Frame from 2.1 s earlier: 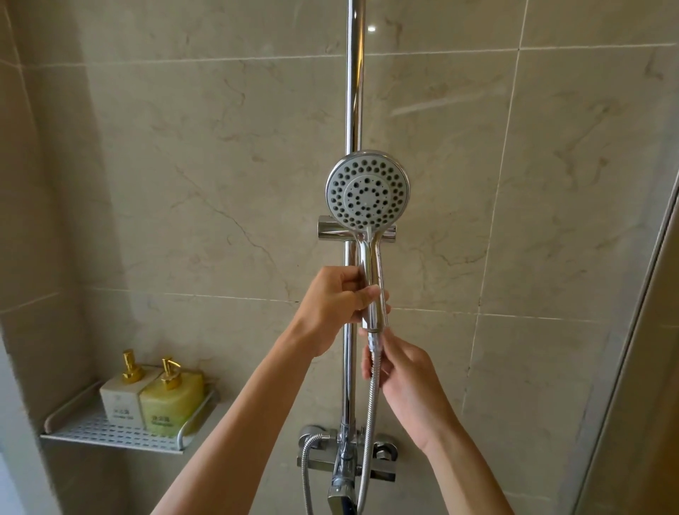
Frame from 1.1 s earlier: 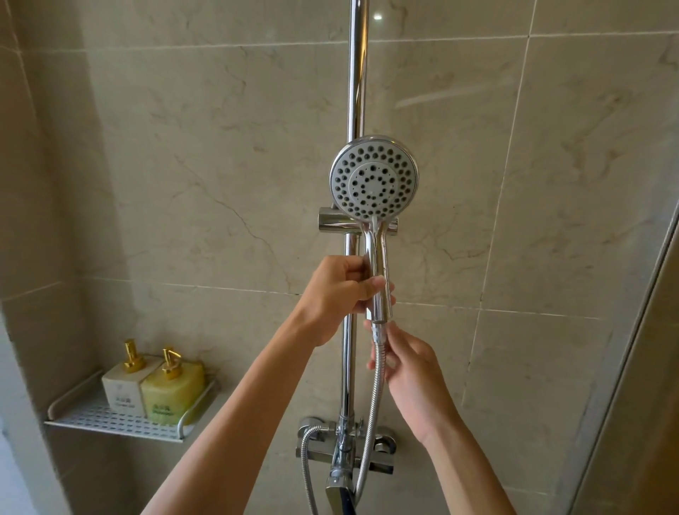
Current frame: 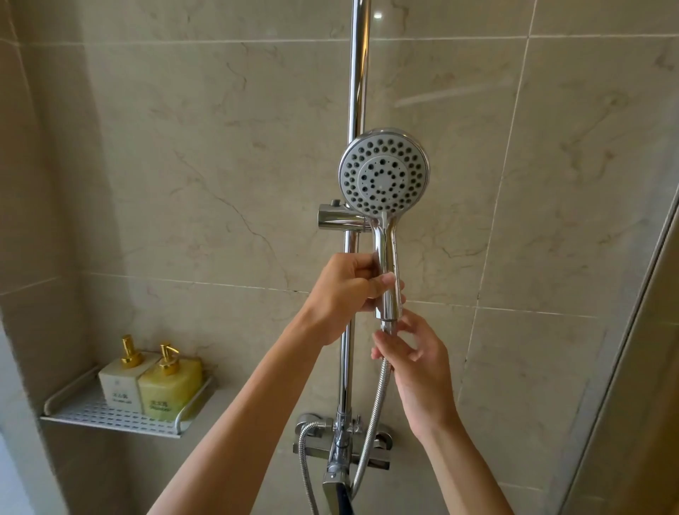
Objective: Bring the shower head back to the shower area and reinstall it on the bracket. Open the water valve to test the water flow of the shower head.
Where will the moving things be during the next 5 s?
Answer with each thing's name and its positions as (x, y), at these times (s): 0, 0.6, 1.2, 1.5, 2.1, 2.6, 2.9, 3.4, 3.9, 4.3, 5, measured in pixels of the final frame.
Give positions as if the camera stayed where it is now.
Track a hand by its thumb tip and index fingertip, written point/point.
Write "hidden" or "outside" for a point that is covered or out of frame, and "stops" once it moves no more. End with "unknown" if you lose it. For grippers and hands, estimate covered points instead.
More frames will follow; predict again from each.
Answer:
chrome handheld shower head: (384, 205) (381, 208) (392, 227) (386, 244) (420, 298) (415, 393) (434, 464) outside outside outside outside
flexible metal shower hose: (375, 420) (378, 426) (375, 446) (374, 447) (380, 460) outside outside outside outside outside outside
chrome faucet lever: (336, 497) (336, 497) (336, 497) (336, 497) (336, 497) (336, 497) (336, 497) (330, 500) (337, 506) (341, 509) (345, 509)
left hand: (389, 279)/(390, 286) (389, 283)/(398, 284) (397, 302)/(406, 303) (390, 313)/(394, 315) (423, 390)/(415, 369) (443, 503)/(433, 505) outside (348, 485)/(343, 514) (336, 467)/(346, 498) (336, 470)/outside (335, 469)/(346, 506)
right hand: (375, 331)/(380, 318) (393, 336)/(387, 333) (397, 346)/(375, 354) (411, 330)/(396, 320) (407, 337)/(405, 328) (422, 416)/(405, 422) (438, 489)/(419, 491) outside outside outside outside

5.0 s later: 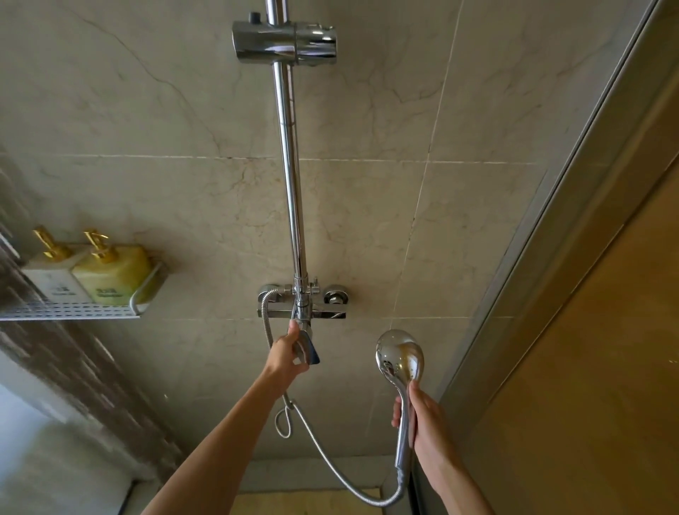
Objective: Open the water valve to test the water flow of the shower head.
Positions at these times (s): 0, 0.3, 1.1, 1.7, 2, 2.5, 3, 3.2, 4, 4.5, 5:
chrome handheld shower head: (402, 378) (407, 381) (412, 383) (415, 387) (413, 387) (409, 386) (410, 383) (409, 382) (410, 386) (410, 388) (405, 394)
flexible metal shower hose: (317, 444) (320, 447) (327, 453) (327, 452) (328, 453) (325, 451) (323, 448) (323, 447) (323, 445) (322, 448) (314, 451)
left hand: (297, 322)/(309, 346) (295, 323)/(311, 345) (312, 286)/(317, 275) (304, 301)/(318, 286) (300, 312)/(316, 288) (300, 324)/(316, 293) (300, 324)/(318, 294) (298, 321)/(315, 298) (293, 313)/(306, 306) (307, 334)/(311, 344) (300, 324)/(305, 340)
right hand: (411, 384)/(395, 406) (416, 386)/(400, 411) (420, 390)/(405, 417) (423, 394)/(410, 418) (423, 394)/(410, 416) (417, 391)/(405, 415) (419, 390)/(405, 414) (420, 389)/(406, 413) (420, 394)/(406, 415) (420, 396)/(408, 418) (412, 402)/(399, 424)

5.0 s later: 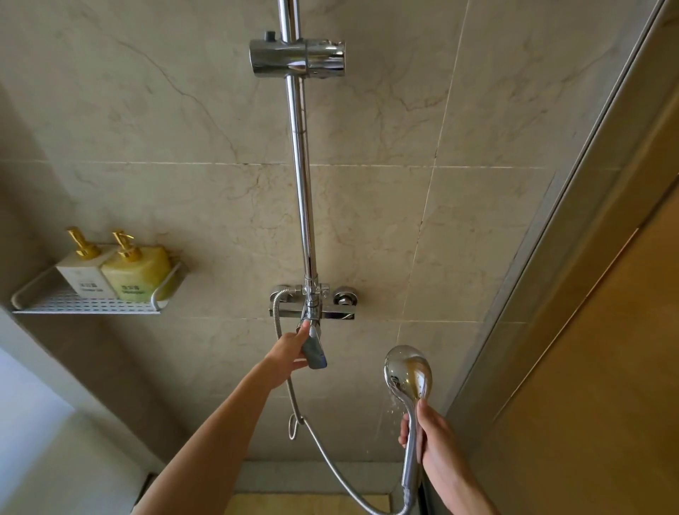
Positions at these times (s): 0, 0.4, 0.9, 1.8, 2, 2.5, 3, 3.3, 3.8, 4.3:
chrome handheld shower head: (411, 394) (418, 392) (436, 399) (439, 398) (437, 396) (446, 400) (453, 403) (452, 388) (425, 287) (418, 206)
flexible metal shower hose: (320, 446) (325, 449) (343, 458) (348, 467) (347, 465) (350, 467) (350, 478) (346, 485) (374, 473) (394, 353)
left hand: (309, 323)/(314, 339) (310, 322)/(314, 340) (307, 335)/(315, 351) (307, 324)/(324, 341) (307, 330)/(319, 339) (313, 334)/(320, 338) (316, 366)/(321, 359) (341, 385)/(351, 380) (407, 364)/(413, 358) (407, 289)/(424, 288)
right hand: (418, 403)/(405, 424) (427, 401)/(413, 418) (444, 407)/(428, 421) (447, 407)/(431, 423) (446, 405)/(429, 419) (455, 408)/(440, 426) (448, 412)/(444, 424) (446, 398)/(441, 408) (420, 305)/(409, 311) (397, 235)/(401, 236)

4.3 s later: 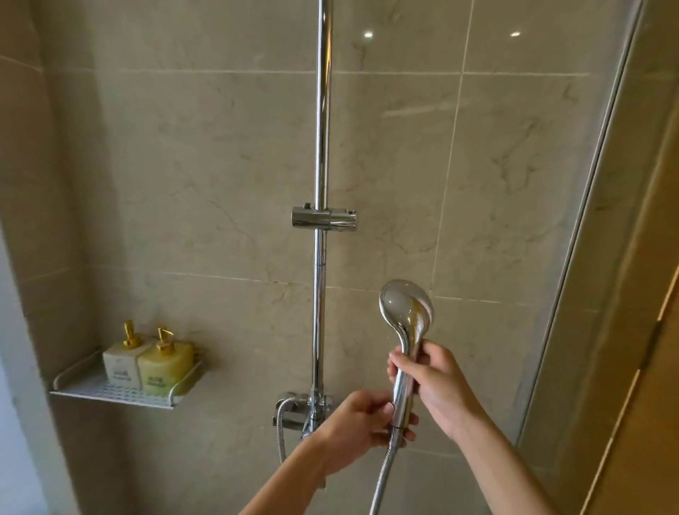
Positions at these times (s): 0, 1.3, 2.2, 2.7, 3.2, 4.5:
chrome handheld shower head: (408, 332) (394, 266) (387, 154) (366, 125) (364, 112) (354, 130)
flexible metal shower hose: (383, 478) (361, 397) (353, 330) (349, 317) stops
left hand: (399, 409)/(415, 410) (376, 337)/(381, 338) (373, 249)/(377, 262) (355, 259)/(357, 263) (354, 252)/(357, 254) (340, 265)/(342, 276)
right hand: (390, 356)/(394, 358) (387, 284)/(382, 278) (381, 178)/(385, 168) (366, 150)/(364, 144) (362, 133)/(361, 131) (351, 152)/(351, 159)

